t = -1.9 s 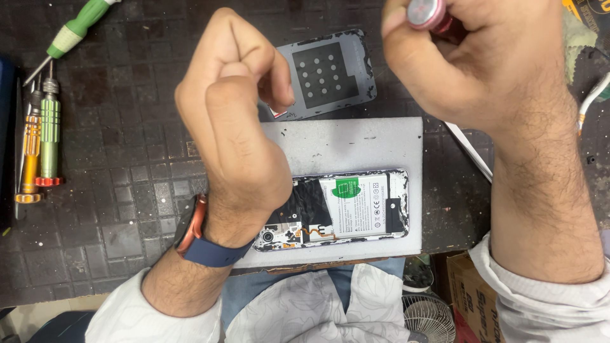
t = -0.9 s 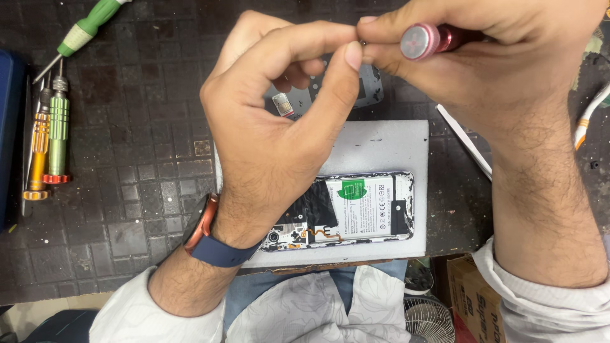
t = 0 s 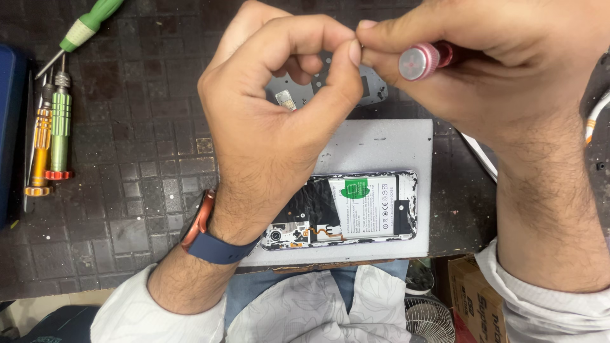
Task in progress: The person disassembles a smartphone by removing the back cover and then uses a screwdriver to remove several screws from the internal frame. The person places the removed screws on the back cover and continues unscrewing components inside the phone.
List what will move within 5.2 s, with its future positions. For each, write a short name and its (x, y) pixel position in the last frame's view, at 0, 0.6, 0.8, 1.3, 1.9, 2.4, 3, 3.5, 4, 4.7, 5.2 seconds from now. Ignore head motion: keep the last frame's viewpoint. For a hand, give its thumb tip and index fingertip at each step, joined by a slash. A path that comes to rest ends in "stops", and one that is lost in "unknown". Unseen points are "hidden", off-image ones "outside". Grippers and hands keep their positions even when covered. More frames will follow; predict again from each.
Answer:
red precision screwdriver: (434, 57) (435, 55) (434, 54) (446, 61) (449, 41) hidden hidden outside outside outside (456, 0)
tiny dark screw: (358, 40) (360, 44) hidden hidden hidden hidden hidden hidden (331, 49) (337, 48) hidden
left hand: (354, 52)/(342, 55) (356, 53)/(342, 62) (365, 57)/(354, 61) (351, 48)/(356, 53) (359, 57)/(344, 66) (276, 20)/(307, 68) (314, 23)/(335, 65) (312, 29)/(333, 89) (315, 28)/(337, 76) (321, 30)/(345, 74) (294, 30)/(360, 73)
right hand: (380, 52)/(396, 39) (386, 44)/(388, 34) (393, 38)/(398, 42) (383, 32)/(384, 28) (385, 51)/(391, 23) outside/(470, 3) outside outside (391, 26)/outside (376, 34)/(398, 12) (411, 37)/outside

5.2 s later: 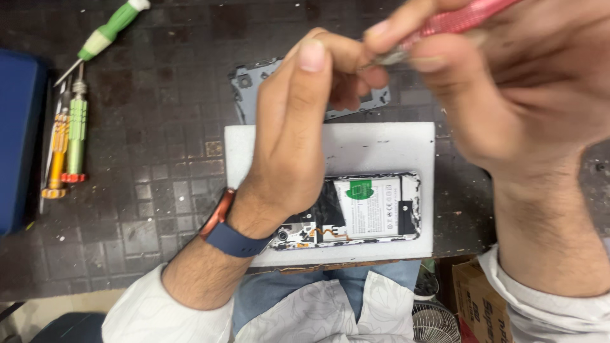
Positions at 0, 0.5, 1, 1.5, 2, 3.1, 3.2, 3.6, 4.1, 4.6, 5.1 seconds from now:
red precision screwdriver: (457, 20) (520, 190) (508, 184) (492, 191) (478, 186) (477, 174) (475, 174) (475, 172) (472, 54) (369, 25) (377, 48)
left hand: (308, 50)/(367, 86) (326, 61)/(370, 103) (330, 46)/(368, 101) (334, 49)/(369, 101) (331, 61)/(370, 99) (331, 74)/(373, 110) (334, 74)/(372, 107) (331, 79)/(375, 110) (257, 68)/(333, 90) (153, 89)/(254, 83) (160, 87)/(250, 83)
right hand: (416, 53)/(445, 16) (458, 182)/(548, 169) (450, 182)/(571, 186) (448, 194)/(528, 200) (470, 207)/(481, 187) (451, 198)/(497, 176) (464, 205)/(482, 166) (452, 191)/(491, 171) (462, 55)/(441, 60) (359, 30)/(387, 11) (371, 23)/outside

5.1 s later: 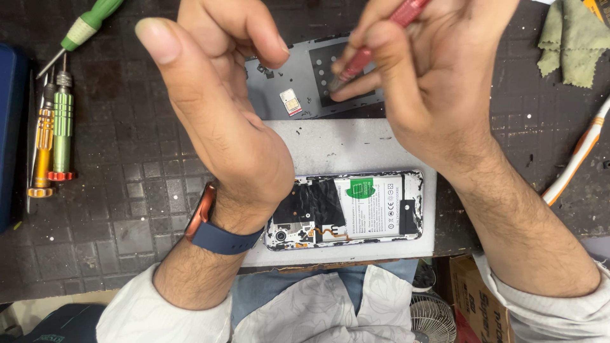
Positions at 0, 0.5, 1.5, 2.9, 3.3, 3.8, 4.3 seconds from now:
red precision screwdriver: (383, 36) (368, 55) (352, 63) (500, 230) (500, 234) stops
left hand: (140, 78)/(244, 74) (170, 73)/(254, 75) (198, 69)/(257, 75) (420, 223)/(424, 170) (413, 221)/(428, 169) stops
right hand: (377, 8)/outside (342, 64)/(396, 29) (329, 72)/(372, 45) (464, 228)/(531, 219) (463, 227)/(533, 223) (462, 225)/(533, 227) (463, 225)/(536, 228)

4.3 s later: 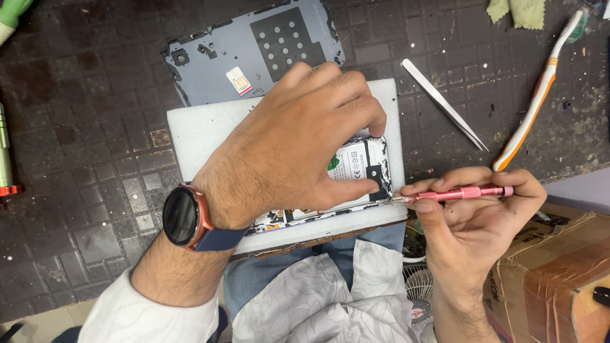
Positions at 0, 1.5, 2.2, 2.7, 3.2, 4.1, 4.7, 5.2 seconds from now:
red precision screwdriver: (460, 194) (399, 215) (435, 218) (446, 224) (438, 221) (441, 214) (437, 239) (416, 206)
left hand: (370, 192)/(370, 138) (368, 195)/(366, 139) (369, 195)/(366, 140) (368, 193)/(366, 140) (368, 194)/(367, 138) (369, 193)/(367, 139) (368, 189)/(368, 136) (274, 53)/(277, 34)
right hand: (424, 189)/(492, 181) (402, 241)/(408, 220) (429, 233)/(467, 225) (425, 236)/(468, 220) (423, 239)/(450, 205) (430, 231)/(451, 200) (405, 234)/(414, 213) (386, 216)/(395, 173)

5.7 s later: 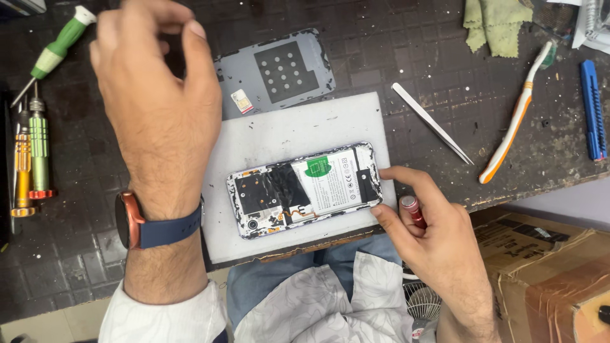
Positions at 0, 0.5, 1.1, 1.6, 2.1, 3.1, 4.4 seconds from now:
red precision screwdriver: (414, 211) (416, 213) (418, 214) (417, 214) (419, 213) (420, 215) (461, 157)
left hand: (190, 41)/(187, 28) (177, 40)/(173, 38) (214, 64)/(208, 54) (210, 57)/(201, 59) (207, 63)/(199, 64) (176, 31)/(187, 55) (351, 118)/(347, 142)
right hand: (378, 211)/(386, 175) (381, 211)/(390, 182) (381, 210)/(390, 183) (381, 210)/(389, 184) (381, 209)/(389, 183) (380, 212)/(390, 185) (410, 149)/(523, 148)

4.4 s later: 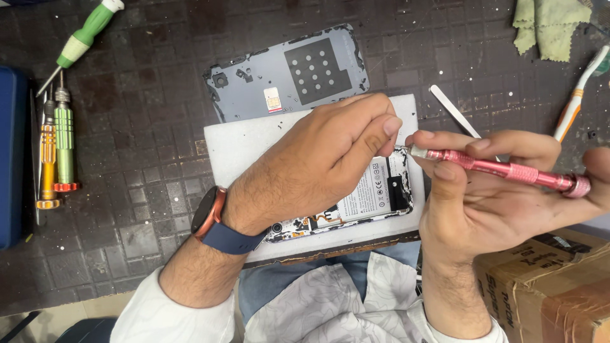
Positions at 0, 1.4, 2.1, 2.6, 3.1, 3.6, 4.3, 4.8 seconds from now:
red precision screwdriver: (505, 170) (529, 188) (490, 233) (469, 219) (471, 224) (472, 224) (466, 221) (462, 205)
left hand: (390, 120)/(381, 144) (401, 114)/(388, 150) (402, 124)/(378, 156) (400, 124)/(378, 153) (389, 132)/(376, 155) (395, 126)/(379, 157) (407, 123)/(379, 152) (397, 126)/(370, 150)
right hand: (448, 156)/(580, 166) (477, 186)/outside (432, 235)/(537, 255) (463, 235)/(522, 222) (478, 242)/(478, 216) (466, 245)/(478, 224) (440, 232)/(483, 227) (456, 206)/(484, 172)

